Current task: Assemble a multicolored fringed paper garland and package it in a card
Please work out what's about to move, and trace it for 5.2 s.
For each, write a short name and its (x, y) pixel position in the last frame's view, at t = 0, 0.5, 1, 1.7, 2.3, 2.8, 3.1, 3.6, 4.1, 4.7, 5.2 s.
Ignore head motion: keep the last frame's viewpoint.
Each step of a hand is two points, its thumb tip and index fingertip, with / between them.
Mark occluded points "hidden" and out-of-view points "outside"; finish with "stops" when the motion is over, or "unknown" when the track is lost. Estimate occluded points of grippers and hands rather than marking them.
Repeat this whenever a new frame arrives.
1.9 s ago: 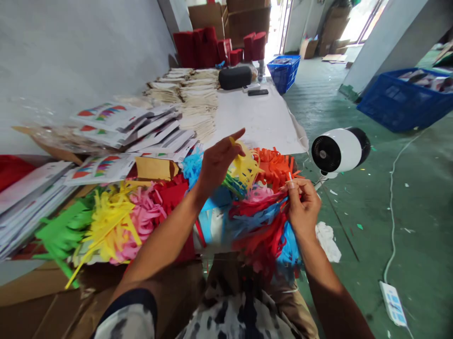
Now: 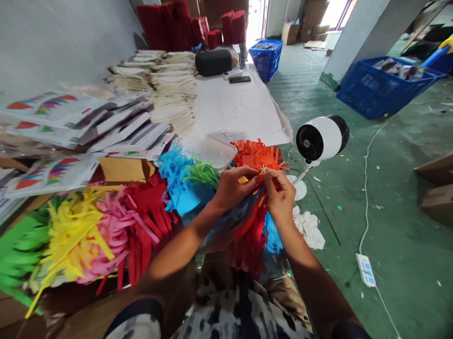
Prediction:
left hand: (260, 178)/(260, 176) (257, 178)/(258, 178) (255, 181)/(255, 179) (251, 174)/(250, 177) (250, 179)/(249, 180) (252, 178)/(252, 174) (251, 177)/(251, 177) (245, 172)/(247, 171) (241, 174)/(243, 177) (239, 167)/(239, 180) (246, 179)/(246, 181)
right hand: (265, 174)/(261, 176) (263, 176)/(259, 176) (260, 177)/(257, 178) (254, 180)/(251, 179) (254, 180)/(252, 180) (257, 178)/(255, 179) (256, 178)/(254, 179) (252, 181)/(251, 184) stops

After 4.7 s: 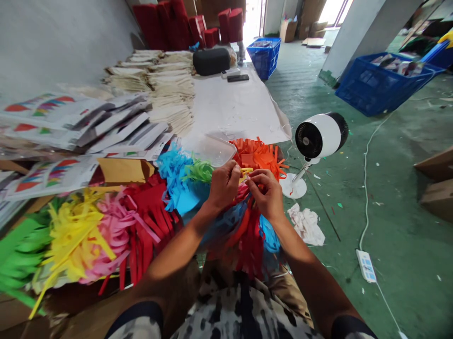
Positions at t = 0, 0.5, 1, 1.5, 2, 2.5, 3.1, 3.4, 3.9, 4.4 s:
yellow paper tassel: (245, 172) (246, 176) (246, 177) (249, 175) (229, 193) (227, 191) hidden hidden hidden hidden
light green paper tassel: (199, 171) (199, 171) (199, 171) (199, 171) (199, 171) (198, 164) (209, 181) (210, 182) (218, 194) (212, 187)
left hand: (238, 166)/(239, 178) (246, 177)/(245, 179) (251, 173)/(251, 174) (250, 168)/(249, 170) (228, 178)/(230, 177) (205, 169)/(213, 159) (252, 180)/(254, 177) (250, 179)/(252, 182) (247, 185)/(252, 186) (246, 179)/(246, 178)
right hand: (247, 181)/(247, 185) (250, 179)/(250, 183) (250, 180)/(250, 184) (249, 180)/(255, 172) (251, 180)/(251, 182) (253, 180)/(253, 182) (255, 178)/(255, 180) (255, 178)/(255, 181) (253, 181)/(253, 183) (249, 181)/(248, 183)

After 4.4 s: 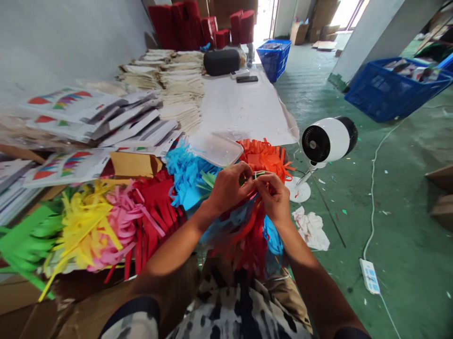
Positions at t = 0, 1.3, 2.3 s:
light green paper tassel: (219, 185) (232, 182) (229, 186)
left hand: (253, 179)/(252, 178) (261, 177)/(256, 172) (259, 166)/(254, 169)

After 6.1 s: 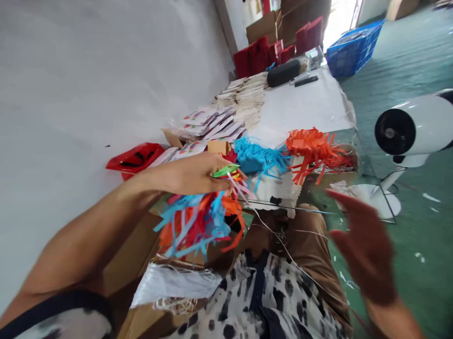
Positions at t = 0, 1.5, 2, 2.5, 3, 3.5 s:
multicolored fringed paper garland: (202, 215) (234, 228) (248, 214) (233, 236) (237, 227) (235, 221)
left hand: (234, 183)/(242, 178) (249, 223)/(257, 187) (251, 222)/(255, 184) (242, 252)/(263, 228) (243, 219)/(247, 206) (241, 205)/(247, 201)
right hand: (324, 224)/(336, 191) (250, 221)/(256, 215) (255, 201)/(259, 211) (241, 221)/(246, 226) (242, 212)/(251, 214) (245, 218)/(246, 219)

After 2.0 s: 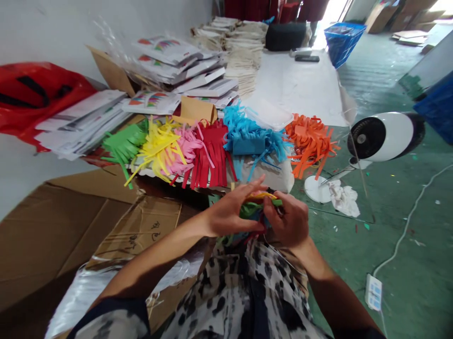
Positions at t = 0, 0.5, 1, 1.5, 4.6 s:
multicolored fringed paper garland: (255, 215) (240, 247) (237, 228) (229, 220) (203, 209)
left hand: (262, 226)/(266, 175) (254, 269)/(272, 231) (245, 219)/(245, 199) (245, 201)/(246, 193) (217, 208)/(226, 204)
right hand: (266, 198)/(268, 210) (257, 229)/(261, 235) (247, 211)/(255, 211) (241, 213)/(240, 214) (239, 215)/(240, 219)

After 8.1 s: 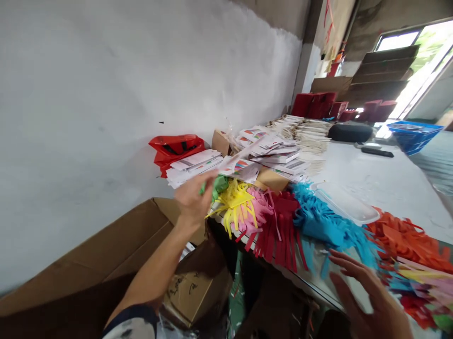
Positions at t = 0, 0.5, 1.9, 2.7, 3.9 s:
white printed garland packaging card: (230, 165) (358, 236) (384, 323) outside (371, 325)
left hand: (212, 180)/(215, 174) (300, 277)/(311, 273) (346, 276)/(336, 264) (356, 287)/(337, 268) (342, 259)/(348, 258)
right hand: (334, 280)/(334, 261) (326, 253)/(312, 262) (398, 312)/(384, 291) (382, 305)/(383, 309) (367, 269)/(351, 261)

